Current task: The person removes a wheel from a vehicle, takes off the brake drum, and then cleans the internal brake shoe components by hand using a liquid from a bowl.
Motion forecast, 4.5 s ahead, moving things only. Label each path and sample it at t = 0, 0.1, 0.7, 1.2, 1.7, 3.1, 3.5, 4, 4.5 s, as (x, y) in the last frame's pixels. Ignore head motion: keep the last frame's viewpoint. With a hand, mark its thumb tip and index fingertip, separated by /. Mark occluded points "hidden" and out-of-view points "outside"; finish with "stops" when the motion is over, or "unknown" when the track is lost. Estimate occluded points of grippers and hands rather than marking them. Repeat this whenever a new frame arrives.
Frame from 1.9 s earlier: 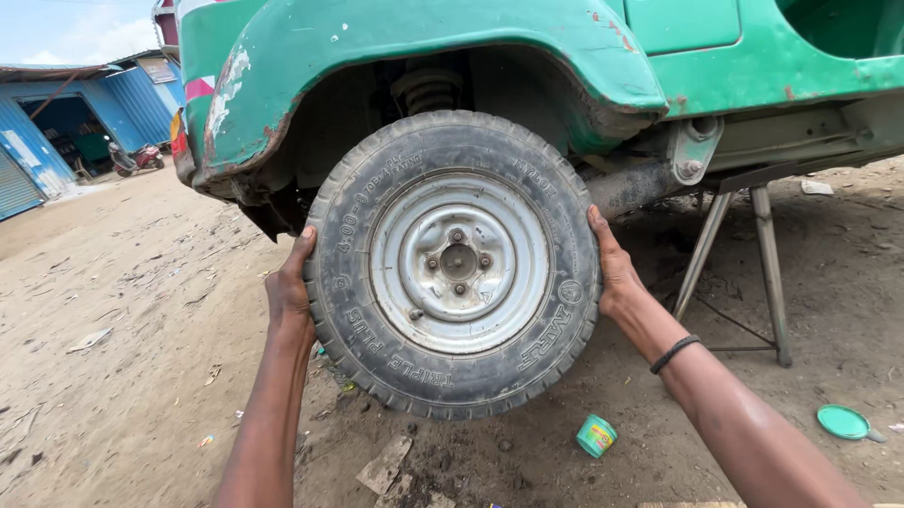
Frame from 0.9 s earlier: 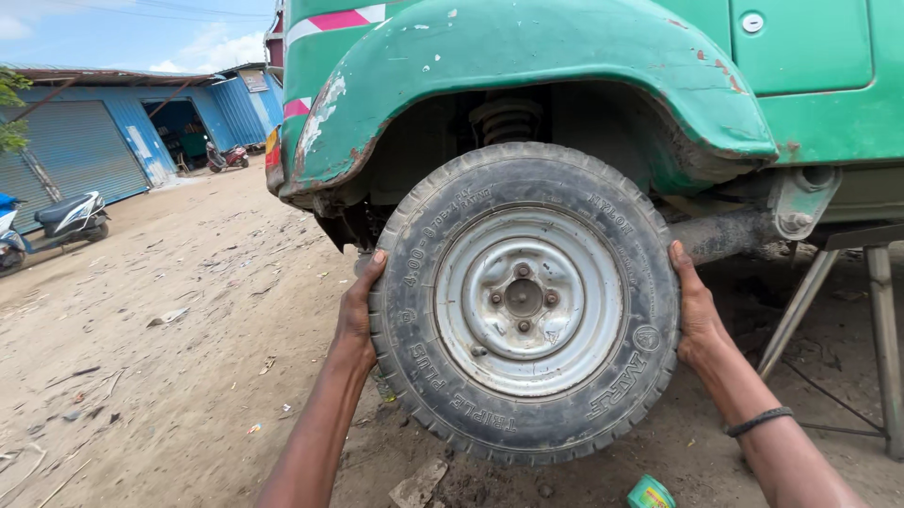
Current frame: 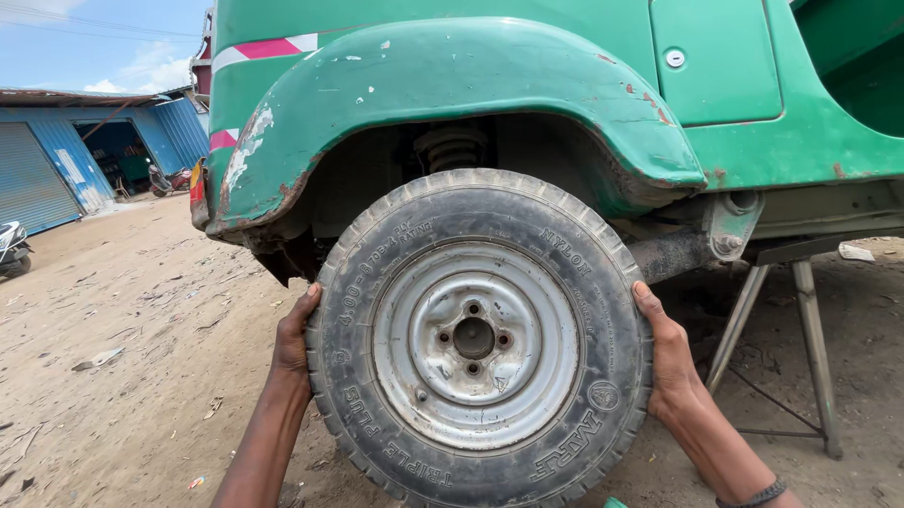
wheel with tyre and silver rim: (475, 337) (488, 355) outside outside outside outside outside outside outside
small green open plastic tub: (614, 504) hidden hidden hidden hidden outside outside outside outside
left hand: (316, 288)/(343, 292) (319, 305)/(347, 307) (494, 474)/(493, 486) (651, 480)/(642, 503) outside/(588, 489) outside outside outside outside
right hand: (644, 291)/(609, 304) (664, 315)/(628, 322) outside/(869, 475) outside outside outside outside outside outside

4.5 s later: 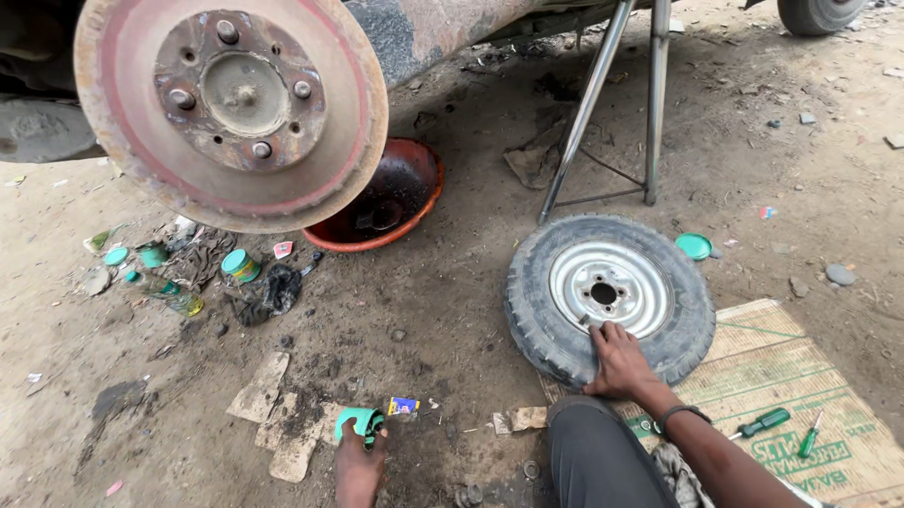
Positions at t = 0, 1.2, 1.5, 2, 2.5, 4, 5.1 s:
wheel with tyre and silver rim: (606, 299) (588, 300) (576, 295) (535, 289) (547, 267) stops
rusty brake drum: (236, 99) (236, 99) (236, 99) (236, 99) (236, 99) (272, 70) (301, 99)
left hand: (386, 429)/(356, 420) (590, 307)/(587, 292) (590, 317)/(572, 310) (479, 318)/(466, 307) (66, 189)/(97, 176) (111, 42)/(108, 28) (155, 107)/(148, 98)
right hand: (589, 386)/(599, 319) (551, 388)/(569, 344) (560, 389)/(569, 343) (541, 377)/(549, 332) (520, 244)/(512, 244) outside (385, 12)/(381, 4)

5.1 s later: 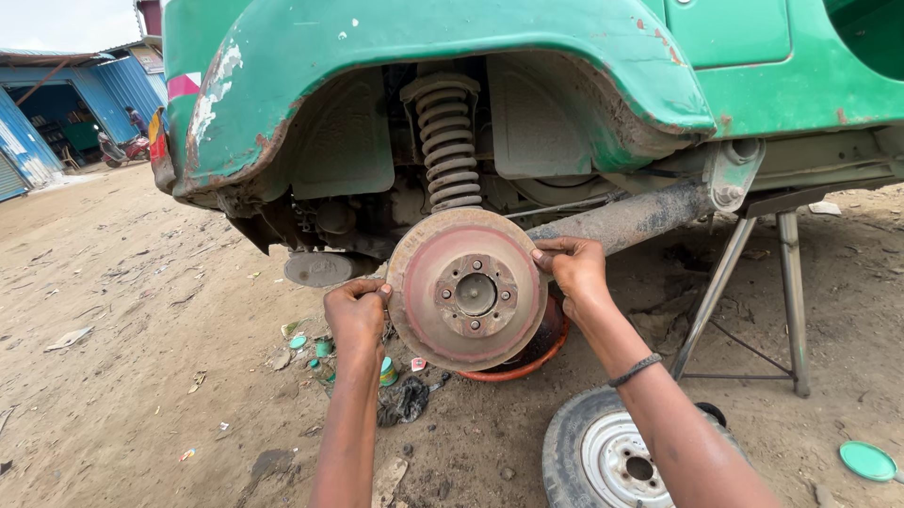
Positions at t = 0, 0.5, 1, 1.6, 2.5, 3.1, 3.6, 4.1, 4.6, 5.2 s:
wheel with tyre and silver rim: (633, 461) (633, 461) (633, 461) (633, 461) (638, 505) (688, 500) outside outside stops
rusty brake drum: (469, 292) (516, 346) outside outside outside outside outside outside outside outside
oily red plastic basin: (534, 346) (534, 346) (534, 346) (534, 346) (534, 346) (534, 346) (534, 346) (534, 346) (534, 346) (512, 342)
left hand: (389, 290)/(387, 284) (417, 361)/(420, 354) outside outside outside outside outside outside/(810, 506) (561, 434)/(545, 426) (519, 399)/(516, 399)
right hand: (534, 252)/(533, 245) (601, 317)/(601, 300) (744, 456)/(697, 449) (744, 443)/(726, 507) (598, 498)/(603, 482) (667, 498)/(669, 504) outside outside outside outside/(714, 507)

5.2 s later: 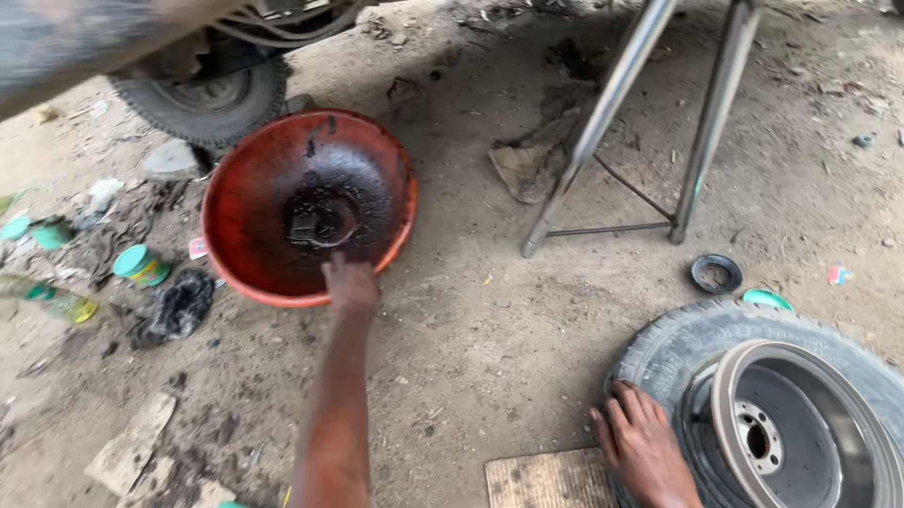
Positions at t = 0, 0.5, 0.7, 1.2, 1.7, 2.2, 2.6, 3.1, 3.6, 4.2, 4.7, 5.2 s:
small green open plastic tub: outside outside outside (199, 503) outside outside stops
oily red plastic basin: (309, 207) (261, 446) outside outside (392, 428) (404, 405) (345, 461) (368, 418) stops
clear plastic bottle with green cap: (54, 299) (54, 299) (54, 299) (54, 299) (54, 299) (54, 299) (54, 299) (54, 299) (54, 299) (54, 299) (54, 299) outside
left hand: (367, 278)/(365, 277) outside outside outside outside outside outside outside outside outside/(6, 486) outside outside/(6, 478)
right hand: (598, 416)/(609, 398) (587, 398)/(600, 379) (541, 434)/(551, 408) outside/(88, 485) outside outside outside/(461, 504) (363, 458)/(395, 403) (45, 471)/(63, 433) (22, 341)/(37, 323) outside outside

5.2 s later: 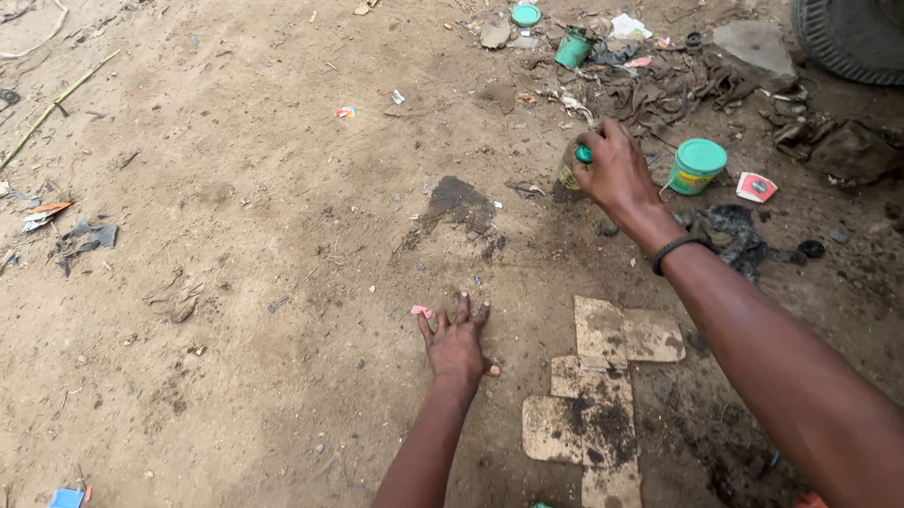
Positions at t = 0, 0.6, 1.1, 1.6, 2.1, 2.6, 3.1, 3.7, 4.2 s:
clear plastic bottle with green cap: (576, 167) outside outside outside stops
left hand: (487, 373)/(488, 304) (550, 356)/(548, 358) outside outside outside outside outside outside unknown
right hand: (584, 171)/(584, 148) outside outside outside outside outside outside outside unknown

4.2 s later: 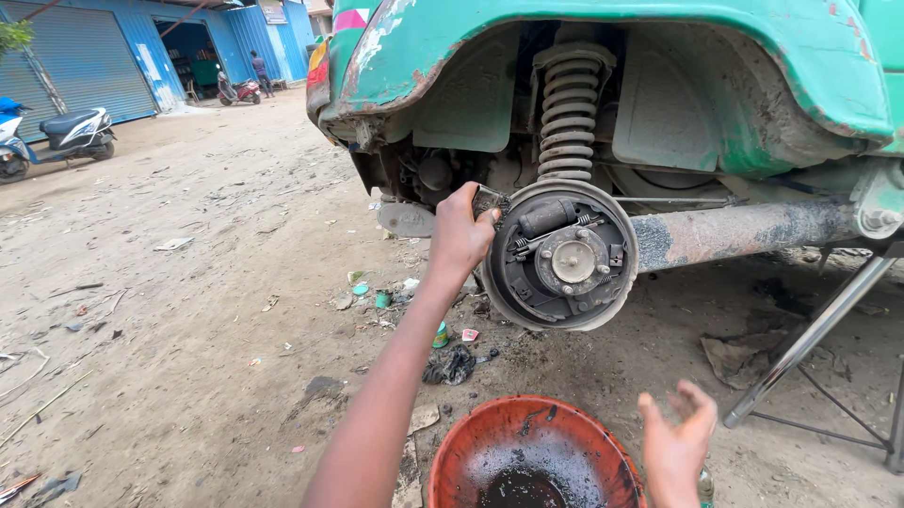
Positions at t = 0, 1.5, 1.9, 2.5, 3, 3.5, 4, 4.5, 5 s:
small wire brush head: (489, 202) (532, 194) (514, 214) (557, 194) (577, 191) (606, 196) (663, 225) (666, 248) (670, 258)
left hand: (497, 211)/(486, 202) (533, 206)/(532, 191) (513, 229)/(508, 209) (551, 212)/(551, 196) (566, 210)/(565, 198) (587, 218)/(593, 195) (626, 228)/(636, 215) (590, 193)/(585, 185) (591, 196)/(589, 183)
right hand: (643, 401)/(684, 386) (598, 183)/(596, 185) (608, 188)/(598, 190) (635, 193)/(621, 188) (649, 194)/(638, 192) (704, 215)/(692, 221) (649, 247)/(652, 223) (644, 259)/(654, 255) (649, 269)/(653, 275)

